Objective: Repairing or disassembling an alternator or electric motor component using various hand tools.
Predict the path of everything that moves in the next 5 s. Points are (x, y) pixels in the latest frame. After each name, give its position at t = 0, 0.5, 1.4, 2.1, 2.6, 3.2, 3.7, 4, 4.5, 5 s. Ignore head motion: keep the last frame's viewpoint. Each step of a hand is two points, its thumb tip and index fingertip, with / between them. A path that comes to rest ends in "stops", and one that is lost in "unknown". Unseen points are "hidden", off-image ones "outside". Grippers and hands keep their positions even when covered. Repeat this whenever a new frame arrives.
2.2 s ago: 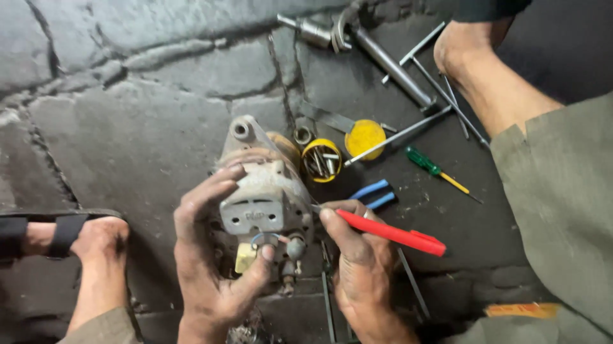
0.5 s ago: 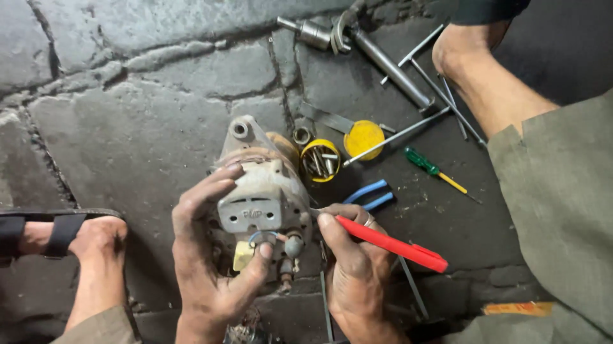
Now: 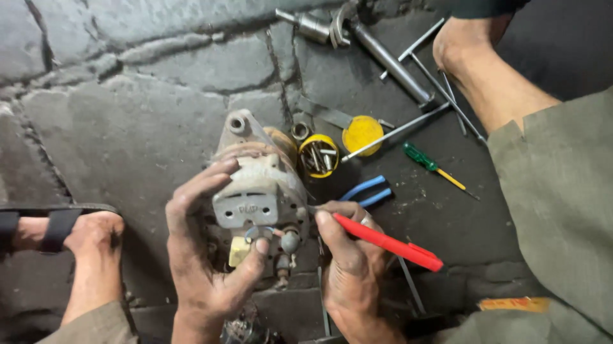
left hand: (265, 239)/(222, 183) (266, 238)/(219, 183) (269, 237)/(221, 188) (268, 233)/(216, 186) (268, 232)/(212, 187) (269, 232)/(207, 189) (274, 231)/(211, 193) (276, 230)/(212, 195) (274, 231)/(208, 197) (274, 229)/(205, 198)

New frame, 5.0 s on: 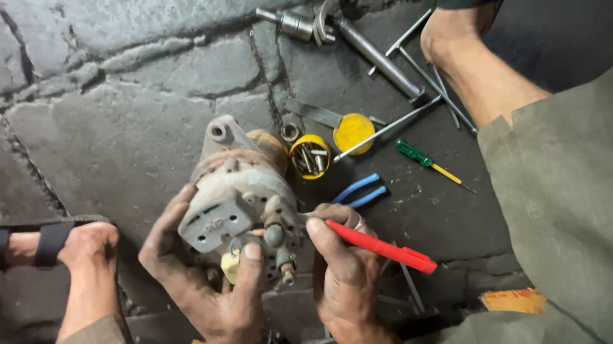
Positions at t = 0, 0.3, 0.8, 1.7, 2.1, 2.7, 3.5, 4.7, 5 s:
grey metal alternator: (239, 205) (236, 203) (237, 204) (237, 206) (238, 206) (232, 200) (238, 203) (243, 201) (337, 160)
red pen-like tool with metal tip: (374, 244) (370, 240) (368, 238) (368, 240) (362, 237) (365, 238) (363, 237) (417, 235) (420, 213)
left hand: (257, 240)/(182, 211) (256, 240)/(177, 209) (256, 240)/(178, 212) (252, 239)/(176, 215) (249, 239)/(172, 215) (249, 235)/(173, 215) (248, 234)/(168, 213) (247, 226)/(170, 199) (214, 248)/(160, 232)
right hand: (313, 221)/(312, 217) (314, 223)/(312, 218) (314, 221)/(314, 217) (310, 218)/(309, 215) (311, 218)/(308, 217) (311, 221)/(312, 217) (309, 222)/(313, 219) (359, 207)/(365, 205) (359, 184)/(364, 180)

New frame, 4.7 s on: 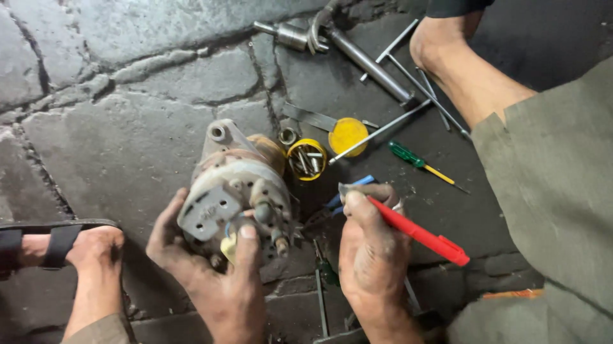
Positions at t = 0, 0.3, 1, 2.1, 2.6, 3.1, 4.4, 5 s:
grey metal alternator: (239, 199) (328, 157) (328, 157) (328, 157) (328, 157) (328, 157) (270, 169) (281, 174)
red pen-like tool with metal tip: (407, 226) (409, 205) (400, 264) hidden hidden (318, 301) (312, 194) (321, 203)
left hand: (241, 221)/(167, 196) (210, 243)/(158, 229) (317, 277)/(313, 253) unknown
right hand: (351, 201)/(356, 199) (349, 179)/(354, 175) (354, 249)/(345, 236) unknown

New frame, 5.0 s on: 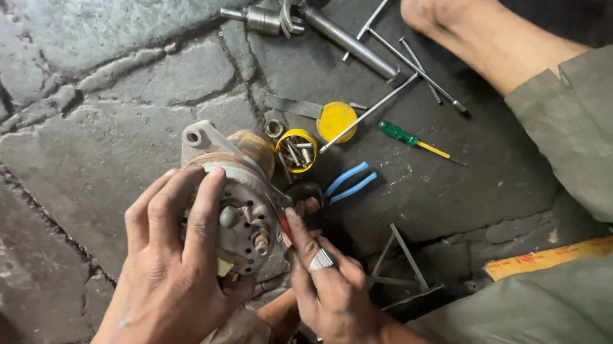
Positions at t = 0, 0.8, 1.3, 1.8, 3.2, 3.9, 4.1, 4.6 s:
left hand: (244, 270)/(215, 171) (242, 271)/(217, 172) (243, 272)/(219, 172) (246, 273)/(220, 173) (246, 276)/(213, 169) (251, 267)/(207, 166) stops

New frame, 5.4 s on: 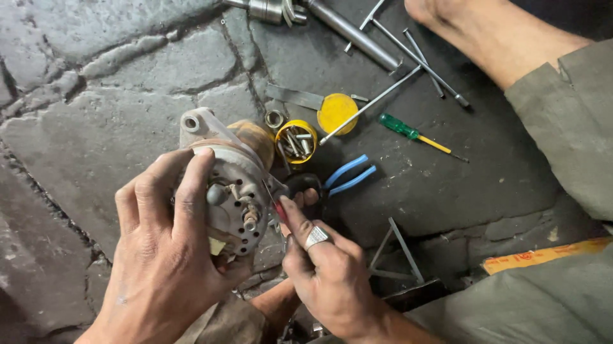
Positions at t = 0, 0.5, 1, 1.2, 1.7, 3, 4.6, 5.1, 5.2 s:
grey metal alternator: (226, 187) (225, 190) (226, 192) (225, 191) (225, 191) (223, 190) (215, 170) (206, 168) (208, 164)
red pen-like tool with metal tip: (281, 212) (282, 216) (283, 220) (282, 211) (281, 216) (281, 222) (269, 197) (276, 210) (277, 211)
left hand: (244, 260)/(199, 153) (243, 262)/(214, 163) (247, 264)/(243, 183) (242, 265)/(243, 184) (243, 267)/(242, 185) (257, 254)/(234, 172) (240, 192)/(236, 161) (252, 197)/(236, 161) (258, 204)/(235, 161)
right hand: (290, 242)/(283, 198) (293, 244)/(285, 199) (294, 240)/(287, 196) (295, 240)/(284, 194) (293, 242)/(283, 197) (296, 247)/(288, 203) (186, 214)/(161, 144) unknown

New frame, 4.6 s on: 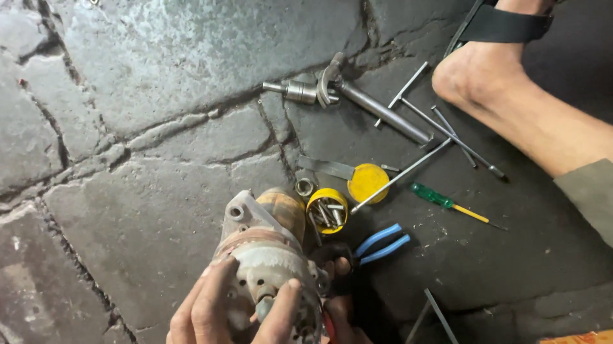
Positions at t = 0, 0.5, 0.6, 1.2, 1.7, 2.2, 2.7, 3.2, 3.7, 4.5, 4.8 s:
red pen-like tool with metal tip: (329, 326) (326, 322) (326, 321) (324, 318) (327, 322) (325, 315) (325, 312) (324, 309) (325, 307) (322, 317) (321, 316)
left hand: (289, 296)/(292, 273) (303, 306)/(293, 276) (310, 316)/(294, 278) outside/(290, 283) outside/(294, 286) outside/(290, 281) outside/(286, 274) outside/(284, 271) outside/(285, 270) outside/(274, 256) outside/(272, 262)

